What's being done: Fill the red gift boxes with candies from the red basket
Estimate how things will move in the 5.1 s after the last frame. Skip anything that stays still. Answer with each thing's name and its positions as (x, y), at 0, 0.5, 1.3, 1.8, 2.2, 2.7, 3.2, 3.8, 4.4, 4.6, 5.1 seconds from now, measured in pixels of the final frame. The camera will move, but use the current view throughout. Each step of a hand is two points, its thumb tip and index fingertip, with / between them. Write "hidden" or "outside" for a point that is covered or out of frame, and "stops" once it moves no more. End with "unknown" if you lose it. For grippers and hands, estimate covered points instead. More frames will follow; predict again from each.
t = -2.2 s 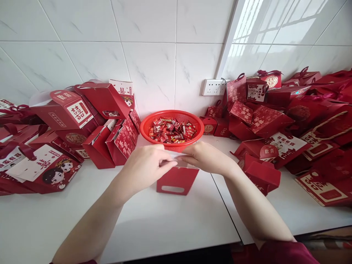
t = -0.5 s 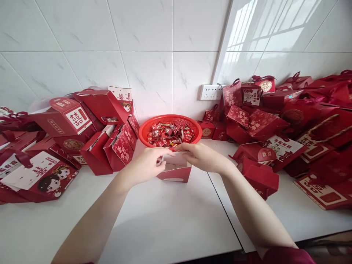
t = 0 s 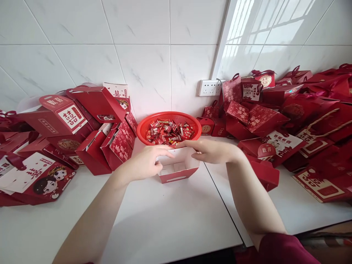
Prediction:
red gift box with window: (178, 165) (177, 172) (176, 167) (170, 161) (170, 161) (170, 161) (170, 161) (170, 161) (173, 160) (175, 163) (176, 168)
red and white snack packet: hidden hidden hidden (169, 122) (172, 134) (171, 147) (166, 130) (169, 126) (191, 106) (212, 114) (171, 156)
left hand: (157, 163)/(177, 158) (167, 180)/(186, 162) (170, 175)/(182, 160) (145, 124)/(156, 136) (165, 137)/(162, 143) (169, 145)/(169, 139) (154, 128)/(158, 138) (172, 141)/(174, 138) (172, 154)/(171, 150) (171, 172)/(172, 157) (172, 167)/(171, 154)
right hand: (195, 155)/(175, 148) (173, 131)/(175, 130) (163, 120)/(164, 119) (184, 118)/(179, 118) (189, 115)/(178, 119) (170, 142)/(178, 146) (175, 134)/(177, 138) (171, 136)/(169, 136) (192, 119)/(192, 117) (195, 123)/(197, 118) (187, 158)/(181, 159)

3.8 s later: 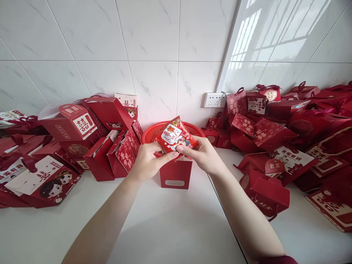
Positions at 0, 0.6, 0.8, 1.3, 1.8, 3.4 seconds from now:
red gift box with window: (175, 172) (177, 170) (180, 173) (181, 180) stops
red and white snack packet: (175, 138) (198, 120) (218, 129) (176, 167) (171, 158) hidden
left hand: (178, 153)/(180, 149) (177, 165)/(176, 160) (175, 183)/(177, 168) (177, 179)/(176, 164) (178, 170)/(170, 165) (172, 169)/(170, 169)
right hand: (178, 148)/(176, 147) (198, 133)/(198, 130) (201, 137)/(203, 132) (192, 170)/(186, 171) (183, 159)/(180, 157) (173, 167)/(179, 177)

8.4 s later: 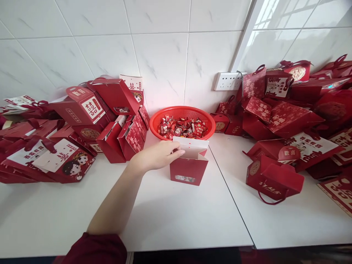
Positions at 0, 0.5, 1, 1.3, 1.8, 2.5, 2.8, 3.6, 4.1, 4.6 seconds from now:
red gift box with window: (188, 164) (186, 164) (184, 164) (184, 162) (191, 164) (191, 164) (191, 164) (191, 164) (192, 163) (197, 178)
small red and silver wrapped candy: hidden hidden hidden hidden (189, 114) (189, 138) (188, 136) (189, 132) (207, 127) hidden
left hand: (184, 151)/(173, 158) (184, 155)/(175, 162) (178, 154)/(171, 163) (178, 153)/(169, 162) (179, 137)/(183, 132) (188, 136)/(186, 144) (189, 136)/(186, 142) (186, 135)/(184, 122) (189, 150)/(189, 150) (189, 188)/(189, 180)

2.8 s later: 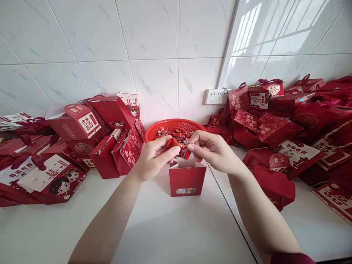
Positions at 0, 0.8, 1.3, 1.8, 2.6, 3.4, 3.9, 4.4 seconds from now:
red gift box with window: (187, 177) (187, 177) (188, 175) (193, 191) (194, 183) (172, 178) (176, 178) (175, 179)
small red and silver wrapped candy: (180, 147) (181, 144) (196, 138) hidden hidden hidden hidden hidden
left hand: (180, 148)/(179, 154) (178, 147)/(177, 135) (183, 161)/(183, 162) (184, 202)/(184, 193) (186, 193)/(185, 189) (162, 181)/(169, 180) stops
right hand: (189, 147)/(191, 150) (188, 149)/(186, 125) (200, 142)/(196, 134) unknown

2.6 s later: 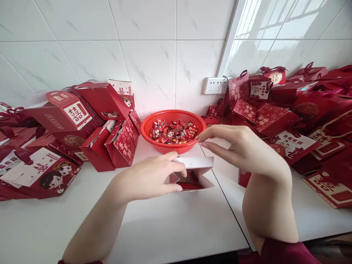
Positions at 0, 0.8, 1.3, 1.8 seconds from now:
red gift box with window: (191, 175) (169, 170) (172, 171) (172, 171)
left hand: (182, 185)/(182, 181) (157, 174)/(165, 173) stops
right hand: (206, 144)/(199, 144) (177, 134)/(179, 136) unknown

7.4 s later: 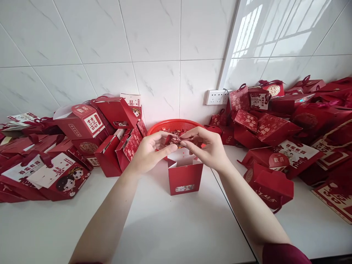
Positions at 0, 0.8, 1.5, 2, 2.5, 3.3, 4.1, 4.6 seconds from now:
red gift box with window: (185, 174) (185, 174) (185, 174) (185, 174) (185, 173) (193, 182) (189, 174) (178, 167)
red candy with cream heart label: (175, 139) (177, 135) (179, 137) (176, 141) (213, 128) hidden hidden hidden
left hand: (177, 145)/(177, 140) (175, 143)/(172, 136) (175, 139)/(174, 135) (176, 143)/(175, 132) (186, 168)/(185, 162) (185, 192)/(193, 181) (182, 171)/(192, 150) (174, 156)/(177, 155)
right hand: (183, 144)/(184, 141) (179, 143)/(178, 129) (179, 142)/(185, 142) (182, 138)/(180, 141) (219, 125)/(218, 125) (212, 174)/(197, 174) (206, 173)/(193, 156) (187, 154)/(184, 159)

